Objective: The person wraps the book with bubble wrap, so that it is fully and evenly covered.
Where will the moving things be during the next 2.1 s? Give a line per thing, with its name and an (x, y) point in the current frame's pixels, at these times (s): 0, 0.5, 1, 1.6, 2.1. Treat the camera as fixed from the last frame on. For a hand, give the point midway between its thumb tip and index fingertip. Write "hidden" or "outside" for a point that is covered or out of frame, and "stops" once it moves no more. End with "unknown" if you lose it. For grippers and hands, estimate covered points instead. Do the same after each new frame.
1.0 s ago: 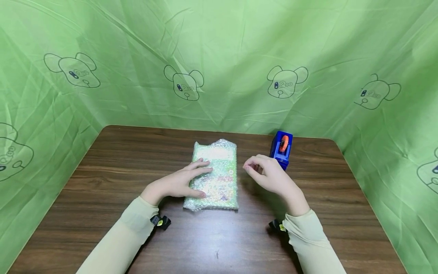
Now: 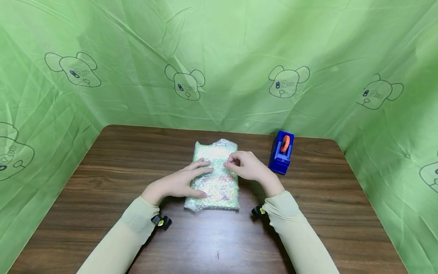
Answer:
right hand: (226, 168) (228, 169) (226, 170) (229, 171) (234, 171)

